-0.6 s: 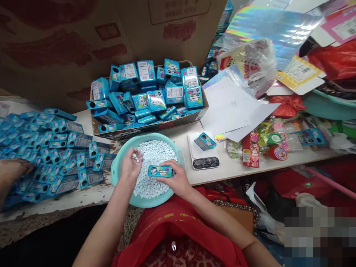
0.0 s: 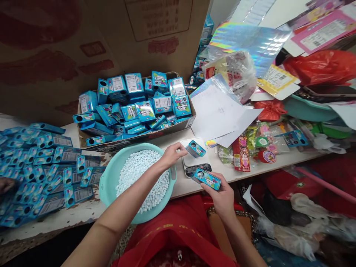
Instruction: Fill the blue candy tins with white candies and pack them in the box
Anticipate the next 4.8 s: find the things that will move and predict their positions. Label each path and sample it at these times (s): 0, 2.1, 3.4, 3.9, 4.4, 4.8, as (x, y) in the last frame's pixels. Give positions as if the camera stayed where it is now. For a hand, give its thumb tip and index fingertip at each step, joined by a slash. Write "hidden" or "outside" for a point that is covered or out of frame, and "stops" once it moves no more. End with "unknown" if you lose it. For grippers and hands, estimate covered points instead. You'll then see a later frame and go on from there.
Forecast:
blue candy tin: (195, 149) (47, 211) stops
blue candy tin: (207, 179) (190, 162) (147, 178) (197, 152) stops
blue candy tin: (130, 113) (130, 113) (130, 113) (128, 114) (169, 166) (160, 202)
left hand: (187, 151)/(185, 153) (52, 213)/(50, 217) (111, 160)/(121, 169) (147, 116)/(138, 115) (159, 177)/(158, 165) (158, 160)/(156, 156)
right hand: (202, 183)/(207, 174) (184, 166)/(192, 157) (142, 185)/(144, 174) (194, 153)/(200, 147) (158, 173)/(175, 149) (158, 197)/(158, 181)

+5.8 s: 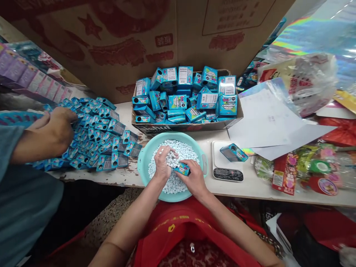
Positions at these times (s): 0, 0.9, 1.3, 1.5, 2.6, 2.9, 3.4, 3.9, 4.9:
blue candy tin: (181, 169) (181, 167) (181, 164) (182, 163) (181, 165) (182, 166) (183, 165) (182, 164) (186, 161)
left hand: (170, 147)/(170, 151) (176, 146)/(175, 151) (175, 147)/(175, 152) (174, 149)/(175, 153) (168, 144)/(168, 149) (170, 142)/(170, 148) (174, 144)/(174, 150) (179, 145)/(178, 151) (170, 147)/(170, 150)
right hand: (177, 170)/(179, 162) (178, 169)/(179, 161) (176, 166)/(178, 158) (176, 165)/(178, 157) (176, 167)/(177, 159) (177, 166)/(178, 159) (179, 167)/(179, 160) (179, 167)/(179, 160) (183, 164)/(185, 157)

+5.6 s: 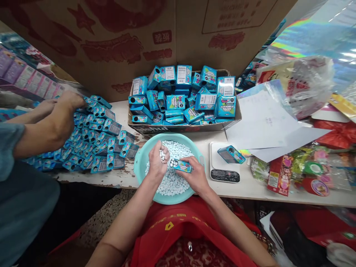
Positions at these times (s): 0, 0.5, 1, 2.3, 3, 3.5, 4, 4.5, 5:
blue candy tin: (231, 155) (231, 155) (231, 155) (231, 155) (231, 155) (231, 155) (231, 155) (233, 153) (224, 145)
blue candy tin: (180, 165) (184, 165) (213, 176) (265, 189) (259, 189) (259, 189) (263, 190) (259, 187) (248, 170)
left hand: (162, 139)/(163, 149) (166, 147)/(165, 151) (190, 133)/(190, 144) (198, 142)/(196, 142) (235, 148)/(238, 149) (236, 149)/(245, 148) (195, 142)/(195, 138) (234, 149)/(229, 151) (220, 148)/(217, 147)
right hand: (178, 169)/(180, 161) (179, 168)/(183, 159) (211, 180)/(216, 171) (264, 188)/(271, 185) (260, 188)/(266, 185) (261, 187)/(267, 184) (263, 188)/(269, 185) (260, 186)/(265, 183) (246, 168)/(252, 165)

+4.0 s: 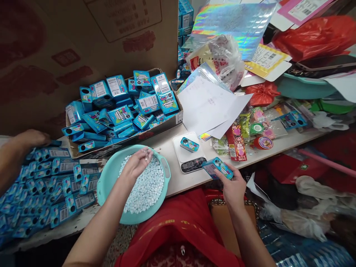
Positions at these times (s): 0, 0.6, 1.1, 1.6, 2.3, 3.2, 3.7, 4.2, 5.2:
blue candy tin: (190, 145) (189, 145) (179, 141) (70, 222) (86, 199) stops
blue candy tin: (219, 169) (215, 169) (203, 156) (187, 149) (187, 149) (187, 148) (187, 148) (188, 149) (142, 175)
left hand: (149, 151)/(147, 147) (184, 143)/(182, 146) (172, 147)/(171, 147) (65, 229)/(64, 230) (127, 182)/(129, 183) (151, 184)/(150, 174) (141, 170)/(138, 163) (136, 179)/(139, 178) (127, 170)/(124, 165)
right hand: (215, 169)/(223, 163) (212, 169)/(219, 162) (198, 156)/(206, 150) (198, 150)/(211, 143) (207, 155)/(209, 151) (189, 156)/(200, 143) (193, 153)/(199, 142) (184, 152)/(193, 144) (143, 178)/(145, 169)

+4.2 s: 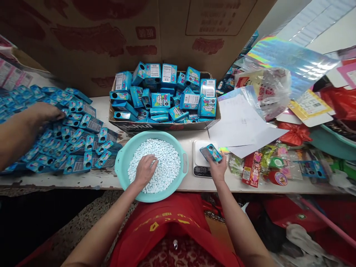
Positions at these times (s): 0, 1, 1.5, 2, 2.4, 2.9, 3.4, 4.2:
blue candy tin: (211, 154) (172, 159) (207, 155) (213, 152) stops
blue candy tin: hidden hidden hidden hidden (146, 117) (146, 118) (194, 188) (189, 179)
left hand: (157, 161)/(158, 160) (161, 149)/(159, 144) (150, 134)/(153, 129) unknown
right hand: (207, 155)/(217, 152) (171, 162)/(175, 155) (203, 158)/(211, 154) (220, 161)/(232, 157) (207, 178)/(212, 172) (185, 172)/(176, 166) (202, 183)/(201, 171) (211, 157)/(222, 153)

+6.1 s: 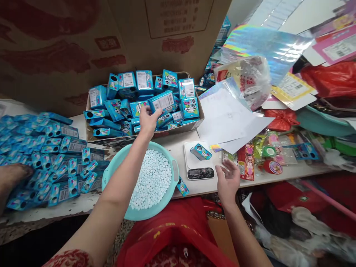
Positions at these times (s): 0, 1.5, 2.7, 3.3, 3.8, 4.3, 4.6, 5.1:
blue candy tin: (201, 152) (201, 152) (160, 167) (154, 166) (95, 151) (80, 128) (82, 133) (75, 139)
blue candy tin: (182, 187) (182, 187) (182, 187) (182, 187) (182, 187) (182, 187) (184, 186) (196, 182)
blue candy tin: (162, 102) (229, 174) (227, 176) stops
left hand: (162, 110)/(154, 109) (167, 152)/(168, 153) (143, 155)/(148, 156) (146, 163)/(147, 161) (102, 157)/(92, 145) (86, 133)/(76, 128) (84, 141)/(80, 136) (155, 162)/(153, 162)
right hand: (216, 165)/(226, 160) (225, 174)/(239, 174) (158, 170)/(159, 162) (158, 169)/(160, 160) (157, 165)/(167, 145) (199, 181)/(200, 174) (180, 190)/(184, 180) (203, 173)/(198, 170)

